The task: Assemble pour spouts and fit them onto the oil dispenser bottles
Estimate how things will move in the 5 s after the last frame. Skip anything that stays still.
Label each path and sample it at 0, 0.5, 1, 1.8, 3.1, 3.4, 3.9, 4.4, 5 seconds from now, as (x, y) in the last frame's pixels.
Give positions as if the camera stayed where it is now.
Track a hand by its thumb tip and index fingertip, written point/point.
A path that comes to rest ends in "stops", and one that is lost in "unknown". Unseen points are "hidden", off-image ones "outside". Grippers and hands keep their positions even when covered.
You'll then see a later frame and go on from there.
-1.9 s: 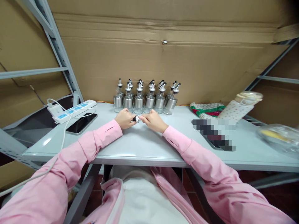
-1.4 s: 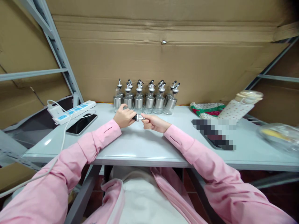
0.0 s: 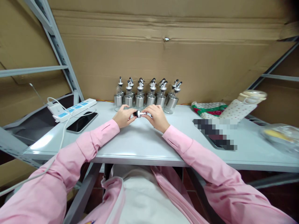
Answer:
silver metal pour spout: (140, 114) (141, 115) (143, 114) (142, 110) (132, 129) (133, 128) stops
black ribbed stopper: (135, 114) (137, 114) (139, 114) (132, 110) (128, 116) (127, 115) hidden hidden hidden
left hand: (136, 116)/(137, 113) (139, 117)/(136, 114) (139, 117)/(137, 114) (132, 113)/(129, 111) (129, 113)/(129, 110) (131, 115)/(131, 110) (131, 114)/(131, 110) (138, 120)/(135, 123) (138, 120)/(134, 124)
right hand: (142, 115)/(142, 114) (143, 112)/(145, 117) (145, 109)/(151, 120) (145, 111)/(144, 109) (137, 126)/(136, 123) (136, 128)/(136, 126) (140, 121)/(140, 120) (159, 101)/(161, 91) (159, 103)/(157, 95)

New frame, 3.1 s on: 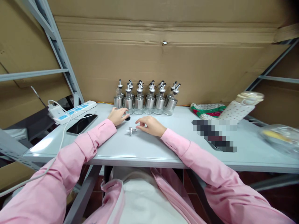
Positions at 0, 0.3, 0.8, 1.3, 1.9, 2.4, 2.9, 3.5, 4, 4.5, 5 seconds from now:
glass oil bottle with steel sleeve: (129, 103) (129, 103) (129, 103) (129, 103) (129, 103) (129, 103) (128, 103) (144, 116) (152, 135) (150, 136) (156, 134)
silver metal pour spout: (128, 89) (128, 89) (128, 89) (128, 89) (128, 89) (128, 89) (128, 88) (143, 92) (154, 111) (152, 113) (151, 111)
black spout lever: hidden hidden hidden hidden hidden hidden hidden (142, 86) (153, 104) (152, 106) (149, 105)
left hand: (129, 115)/(128, 112) (131, 117)/(131, 112) (130, 116)/(130, 111) (138, 122)/(135, 125) (138, 122)/(134, 126) (133, 112)/(133, 107) (130, 93)/(128, 88) (145, 94)/(143, 89) (152, 118)/(153, 111) (151, 118)/(153, 115) (149, 117)/(152, 121)
right hand: (137, 128)/(136, 125) (135, 130)/(135, 128) (140, 123)/(139, 122) (158, 103)/(160, 93) (158, 105)/(156, 97) (160, 106)/(157, 97) (156, 103)/(155, 94) (159, 103)/(160, 90) (159, 119)/(151, 104) (156, 121)/(149, 106) (155, 116)/(145, 108)

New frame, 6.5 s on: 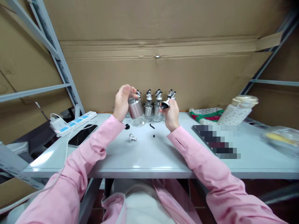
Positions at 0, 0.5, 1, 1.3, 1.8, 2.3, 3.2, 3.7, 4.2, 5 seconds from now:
glass oil bottle with steel sleeve: (136, 111) (127, 111) stops
silver metal pour spout: (168, 103) (165, 103) (163, 105) (151, 111) (140, 123) (143, 128) (140, 129) stops
black ribbed stopper: (164, 106) (162, 107) (161, 109) (149, 115) (139, 126) (141, 132) hidden hidden hidden hidden
black spout lever: hidden hidden hidden (153, 107) (140, 117) (144, 121) (155, 121) (154, 124) (153, 125) (153, 127)
left hand: (127, 85)/(132, 92) (128, 99)/(127, 99) (128, 105)/(126, 97) (136, 118)/(135, 111) (143, 127)/(139, 123) (147, 133)/(142, 131) (140, 130)/(139, 129) stops
right hand: (171, 97)/(168, 102) (168, 99)/(166, 104) (167, 100)/(164, 104) (151, 110)/(153, 110) (140, 122)/(141, 120) (142, 126)/(140, 120) (156, 121)/(155, 121) (159, 125)/(155, 126) (159, 125)/(152, 125) (155, 125)/(151, 127)

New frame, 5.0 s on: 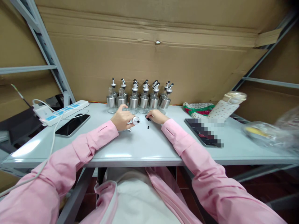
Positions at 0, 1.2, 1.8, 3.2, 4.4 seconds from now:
small black spout cap: (138, 121) (139, 121) (139, 122) (142, 116) hidden
left hand: (136, 121)/(135, 120) (136, 122)/(135, 120) (136, 122)/(135, 120) (132, 119)/(128, 121) (132, 118)/(128, 119)
right hand: (150, 117)/(146, 119) (150, 118)/(148, 118) (151, 118)/(147, 119) (143, 114)/(140, 111) (140, 114)/(142, 118)

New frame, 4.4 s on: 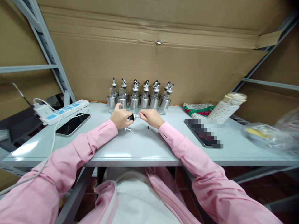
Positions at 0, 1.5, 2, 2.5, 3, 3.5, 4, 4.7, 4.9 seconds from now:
right hand: (140, 114)/(142, 118) (152, 128)/(148, 126) (148, 130)/(147, 128) (150, 129)/(150, 127) (141, 116)/(140, 113) (137, 117)/(136, 117) (137, 114)/(140, 120) (138, 111)/(141, 118) (134, 116)/(134, 114)

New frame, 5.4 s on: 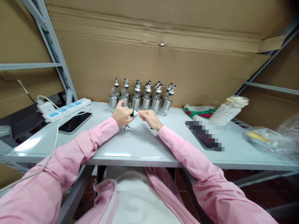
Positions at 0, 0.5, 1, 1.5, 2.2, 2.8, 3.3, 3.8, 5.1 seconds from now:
silver metal pour spout: (136, 113) (135, 113) (136, 115) (139, 113) (140, 110) (140, 109) (141, 110) (143, 111) (138, 111)
black ribbed stopper: (132, 114) (130, 113) (131, 114) (134, 113) (136, 110) (135, 109) (136, 110) (138, 112) (133, 110)
left hand: (134, 115)/(131, 117) (131, 114)/(129, 115) (133, 116)/(129, 116) (132, 113)/(134, 112) (133, 113)/(133, 110) (134, 111)/(133, 109) (136, 113)/(134, 111) (138, 116)/(134, 114) (131, 113)/(132, 110)
right hand: (138, 111)/(144, 119) (136, 117)/(136, 113) (137, 114)/(143, 121) (140, 112)/(146, 118) (140, 113)/(139, 110) (141, 112)/(142, 111) (143, 108)/(144, 114) (143, 107)/(149, 115) (140, 112)/(140, 109)

